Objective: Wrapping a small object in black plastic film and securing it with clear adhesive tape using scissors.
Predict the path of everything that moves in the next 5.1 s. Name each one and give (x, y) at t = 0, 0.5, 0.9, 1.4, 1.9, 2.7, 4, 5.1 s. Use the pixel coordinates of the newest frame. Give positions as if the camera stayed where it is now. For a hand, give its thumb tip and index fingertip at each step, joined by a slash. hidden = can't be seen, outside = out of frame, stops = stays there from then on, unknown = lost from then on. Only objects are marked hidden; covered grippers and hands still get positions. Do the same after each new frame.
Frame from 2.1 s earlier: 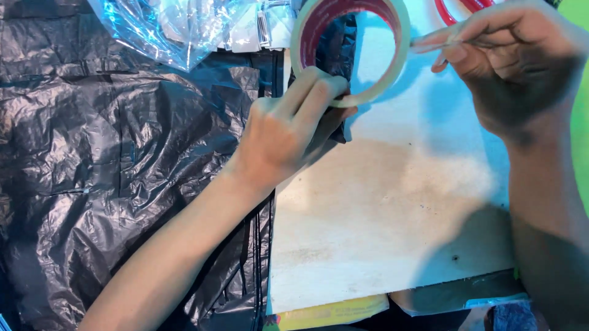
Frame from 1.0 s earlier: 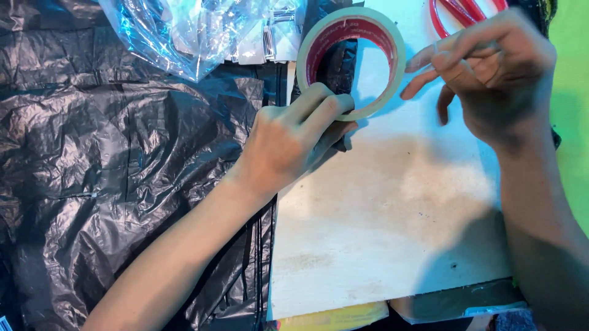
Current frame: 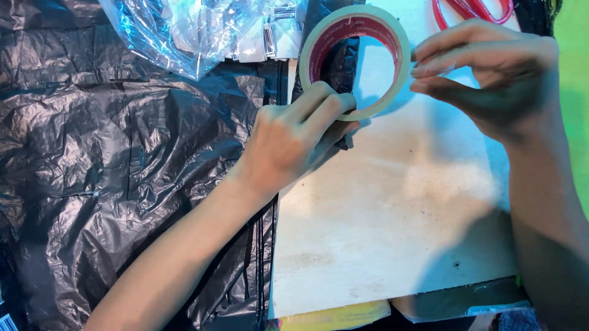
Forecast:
clear tape roll with red core: (354, 63) (431, 97) (426, 107) (396, 96) (350, 88) (377, 93) (330, 164) (328, 189)
small black plastic-wrapped package: (333, 67) (326, 59) (328, 68) (328, 75) (311, 68) (321, 96) (307, 117) (307, 117)
left hand: (357, 121)/(348, 106) (368, 136)/(352, 87) (370, 132)/(363, 134) (316, 136)/(320, 100) (323, 113)/(313, 90) (320, 166)/(317, 138) (323, 215)/(355, 87) (315, 232)/(371, 222)
right hand: (413, 90)/(423, 74) (450, 57)/(463, 53) (450, 77)/(459, 68) (466, 57)/(494, 48) (358, 26)/(374, 28) (440, 21)/(466, 50) (339, 107)/(352, 96) (354, 162)/(364, 137)

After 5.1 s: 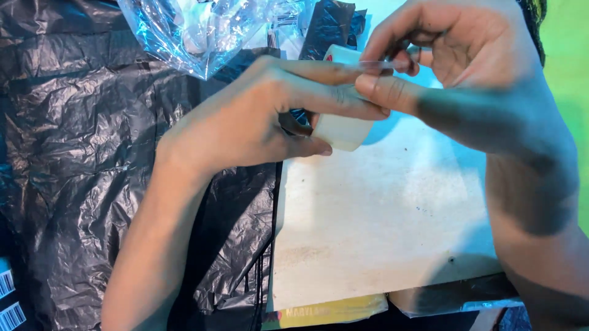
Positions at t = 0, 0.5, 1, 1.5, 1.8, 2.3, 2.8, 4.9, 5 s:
clear tape roll with red core: (345, 101) (350, 102) (356, 102) (343, 87) (336, 85) (322, 78) (320, 83) (334, 90) (335, 88)
red-handled scissors: (451, 6) (451, 6) (453, 15) (453, 19) (452, 23) (468, 40) (486, 58) hidden (488, 38)
left hand: (337, 147)/(382, 111) (340, 158)/(386, 109) (334, 149)/(397, 96) (352, 100)/(371, 52) (350, 116)/(360, 42) (338, 101)/(341, 21) (339, 103)/(342, 29) (352, 109)/(348, 50) (353, 110)/(349, 44)
right hand: (361, 80)/(366, 61) (367, 92)/(368, 74) (430, 68)/(430, 51) (449, 24)/(474, 4) (453, 43)/(471, 14) unknown

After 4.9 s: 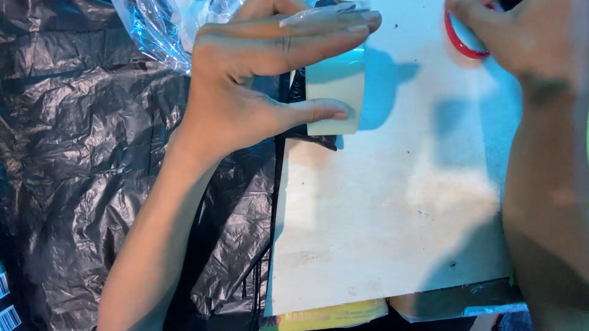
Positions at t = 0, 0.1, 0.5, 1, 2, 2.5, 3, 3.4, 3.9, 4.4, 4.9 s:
clear tape roll with red core: (335, 89) (336, 87) (339, 88) (437, 50) (451, 63) stops
small black plastic-wrapped package: (300, 86) (300, 86) (300, 86) (332, 84) (329, 87) (331, 88) (329, 86) (332, 81) stops
cut strip of clear tape: (319, 14) (319, 10) (338, 24) (349, 43) (340, 50) (340, 60) (347, 51) (369, 30) (368, 35) (383, 52) (393, 47)
left hand: (353, 109)/(350, 47) (354, 110)/(351, 41) (367, 116)/(361, 45) (332, 149)/(371, 48) (326, 113)/(366, 62) (327, 120)/(360, 76) (327, 114)/(367, 68) (332, 107)/(337, 103) (330, 105)/(346, 80) (320, 95)/(367, 89) (314, 94)/(372, 69)

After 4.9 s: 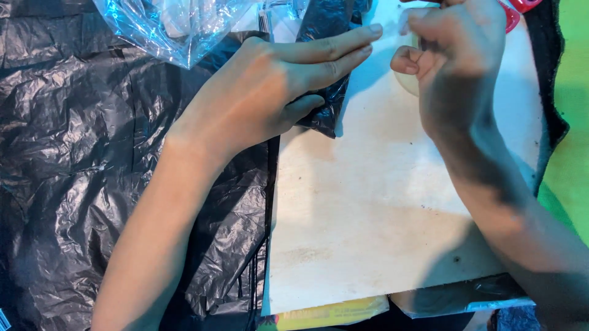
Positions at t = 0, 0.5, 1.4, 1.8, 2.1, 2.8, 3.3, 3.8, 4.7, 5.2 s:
small black plastic-wrapped package: (327, 66) (326, 69) (328, 55) (321, 51) (329, 55) (329, 58) (329, 55) stops
cut strip of clear tape: (391, 26) (382, 17) (331, 75) (323, 53) (325, 52) (327, 70) (325, 64) (325, 55) (333, 46) (334, 37)
left hand: (306, 82)/(369, 51) (317, 97)/(358, 35) (326, 71)/(296, 67) (321, 61)/(306, 57) (316, 106)/(305, 83) (315, 122)/(302, 100) (316, 122)/(305, 74) (317, 119)/(320, 52) (330, 125)/(304, 93) (327, 114)/(308, 87)
right hand: (425, 27)/(424, 30) (380, 62)/(395, 19) (340, 84)/outside (309, 105)/(351, 4) (328, 113)/outside (337, 86)/outside (327, 76)/outside (320, 70)/outside (327, 57)/(368, 8) (346, 41)/(353, 36)

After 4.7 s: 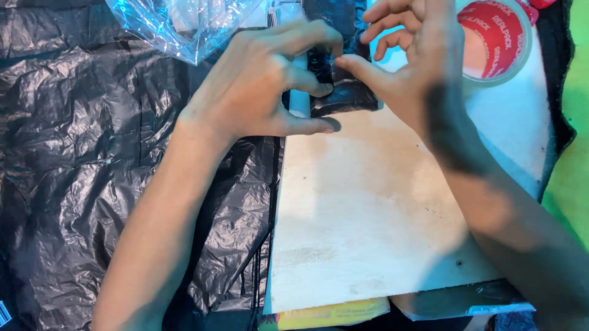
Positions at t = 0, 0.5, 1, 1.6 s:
left hand: (338, 124)/(313, 92) (335, 113)/(317, 85) (335, 113)/(314, 86) (339, 100)/(309, 90)
right hand: (336, 55)/(381, 7) (357, 40)/(364, 35) (348, 52)/(351, 48) (356, 46)/(363, 13)

